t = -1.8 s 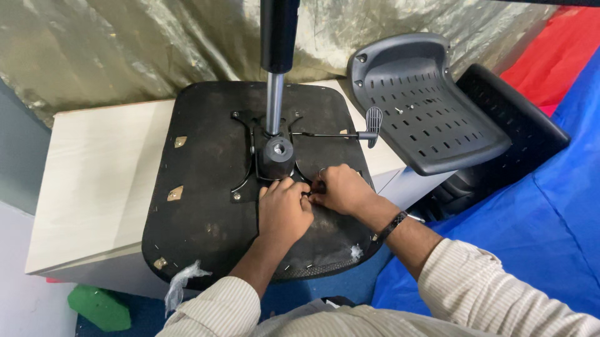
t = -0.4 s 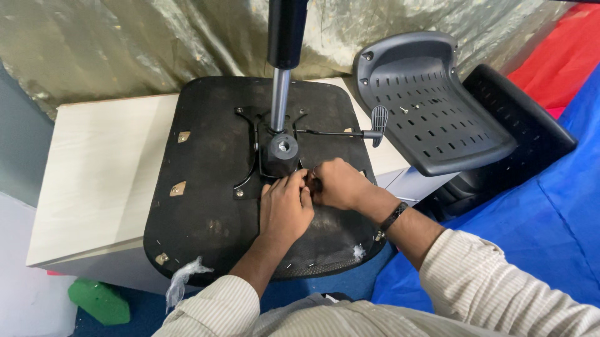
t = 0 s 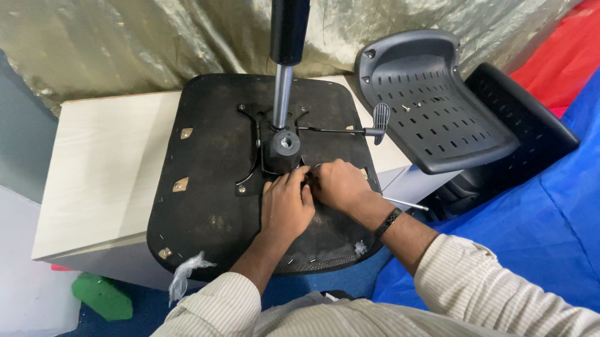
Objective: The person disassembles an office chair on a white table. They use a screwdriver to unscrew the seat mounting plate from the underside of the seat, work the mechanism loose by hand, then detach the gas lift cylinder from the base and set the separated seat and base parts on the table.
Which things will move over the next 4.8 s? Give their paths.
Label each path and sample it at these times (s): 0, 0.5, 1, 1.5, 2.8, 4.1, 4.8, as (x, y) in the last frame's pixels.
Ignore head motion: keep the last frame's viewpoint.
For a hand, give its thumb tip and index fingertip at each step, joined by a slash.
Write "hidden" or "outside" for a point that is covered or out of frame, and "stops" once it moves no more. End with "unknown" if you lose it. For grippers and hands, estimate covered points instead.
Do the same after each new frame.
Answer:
black-handled screwdriver: (382, 198) (391, 196) (379, 190) (378, 191) (380, 185) (367, 152) (350, 133)
left hand: (306, 187)/(306, 169) (308, 190)/(307, 169) (307, 190)/(307, 169) (308, 193)/(307, 172) (311, 190)/(310, 171) (319, 187)/(316, 185) (326, 189)/(312, 187)
right hand: (314, 188)/(324, 183) (316, 190)/(319, 181) (315, 192)/(315, 186) (314, 192)/(317, 184) (322, 189)/(324, 180) (361, 124)/(354, 108) (362, 92)/(366, 71)

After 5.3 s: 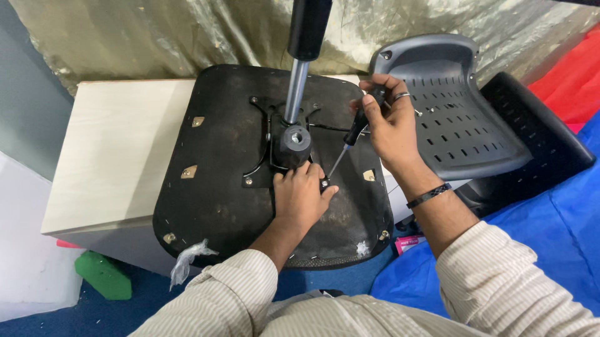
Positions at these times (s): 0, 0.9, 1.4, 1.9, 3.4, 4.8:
black-handled screwdriver: (353, 134) (345, 133) (346, 130) (340, 132) (346, 134) hidden
left hand: (334, 190)/(320, 178) (325, 188)/(319, 184) (330, 182)/(325, 182) (329, 185)/(320, 185) (311, 182)/(322, 171) (320, 180)/(323, 177)
right hand: (367, 99)/(372, 82) (353, 101)/(360, 81) (352, 99)/(360, 76) (349, 96)/(348, 81) (358, 96)/(357, 84) (328, 183)/(337, 185)

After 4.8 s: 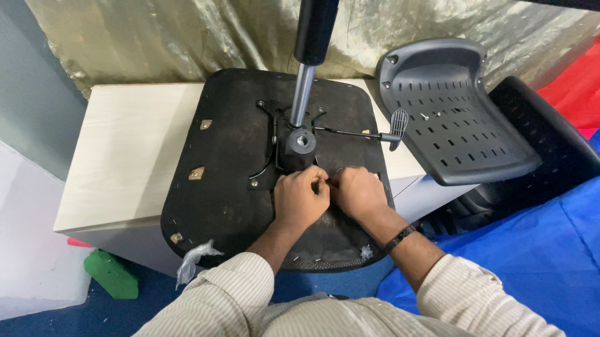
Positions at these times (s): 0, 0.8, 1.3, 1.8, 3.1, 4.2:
right hand: (330, 186)/(339, 187) (327, 188)/(329, 186) (323, 187)/(325, 186) (321, 187)/(326, 186) (323, 185)/(330, 185) (330, 185)/(337, 187)

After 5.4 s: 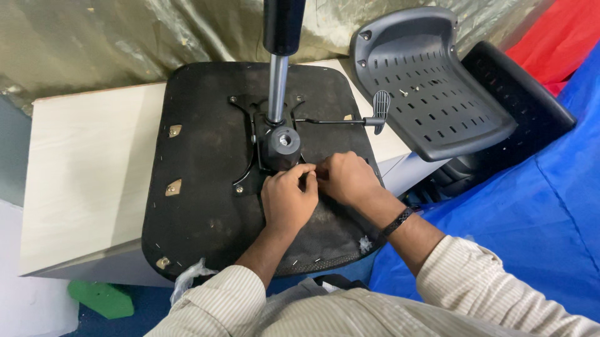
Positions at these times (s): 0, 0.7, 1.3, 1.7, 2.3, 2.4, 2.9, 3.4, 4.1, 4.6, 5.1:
black-handled screwdriver: hidden hidden hidden hidden (414, 203) (417, 201) (411, 191) (323, 175) (327, 176) (338, 151) (391, 205)
small silver screw: hidden hidden (319, 177) (317, 179) hidden hidden hidden hidden hidden (323, 166) (339, 177)
left hand: (311, 174)/(313, 169) (308, 172)/(311, 164) (303, 174)/(309, 176) (303, 174)/(308, 176) (303, 173)/(308, 174) (302, 174)/(308, 173) (301, 175)/(308, 175) (301, 174)/(309, 174) (303, 174)/(311, 174) (302, 174)/(310, 175) (337, 186)/(333, 177)
right hand: (317, 178)/(321, 175) (317, 180)/(315, 172) (330, 187)/(325, 175) (321, 183)/(326, 176) (323, 182)/(330, 178) (319, 184)/(327, 179) (323, 189)/(330, 183) (327, 187)/(328, 174) (329, 188)/(327, 176) (328, 167)/(333, 158) (345, 176)/(345, 171)

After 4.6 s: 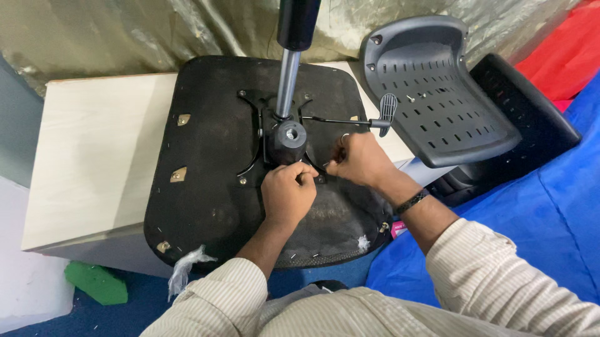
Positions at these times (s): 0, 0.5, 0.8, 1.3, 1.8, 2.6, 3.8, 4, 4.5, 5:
black-handled screwdriver: (341, 153) (390, 208) (396, 213) (435, 201) (486, 175) (534, 165) (455, 111) (431, 113) (363, 176) (365, 205)
small silver screw: (325, 166) (340, 178) (353, 171) (400, 153) (431, 118) (418, 97) hidden hidden hidden hidden
left hand: (305, 173)/(312, 174) (338, 185)/(334, 177) (354, 177)/(351, 172) (397, 151)/(396, 150) (429, 126)/(425, 121) (414, 92)/(417, 93) (430, 125)/(425, 143) (425, 131)/(421, 138) (340, 141)/(336, 124) (310, 139)/(288, 120)
right hand: (330, 167)/(336, 159) (347, 178)/(347, 173) (358, 170)/(359, 166) (399, 159)/(404, 155) (460, 135)/(455, 126) (501, 132)/(491, 130) (460, 91)/(470, 80) (440, 96)/(450, 78) (354, 186)/(357, 170) (325, 277)/(300, 204)

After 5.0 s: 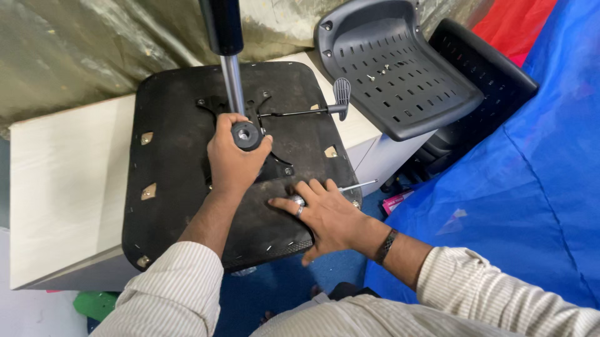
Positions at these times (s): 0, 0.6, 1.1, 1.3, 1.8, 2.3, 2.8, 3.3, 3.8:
black-handled screwdriver: (336, 191) (399, 172) (340, 133) (327, 124) (282, 136) (246, 134) (239, 131) (232, 133) (245, 136)
office chair with black seat and gas lift: (239, 164) (256, 142) (264, 153) (267, 152) (257, 160) stops
left hand: (270, 138)/(245, 123) (285, 139)/(250, 109) (260, 177)/(257, 170) (256, 177)/(254, 172) (254, 182)/(252, 177) (251, 179)/(247, 178) stops
right hand: (310, 266)/(273, 201) (346, 210)/(343, 157) (327, 150)/(329, 114) (324, 133)/(319, 90) (275, 121)/(296, 85) (236, 125)/(252, 80) (233, 123)/(234, 79) (223, 121)/(227, 87) (244, 110)/(245, 89)

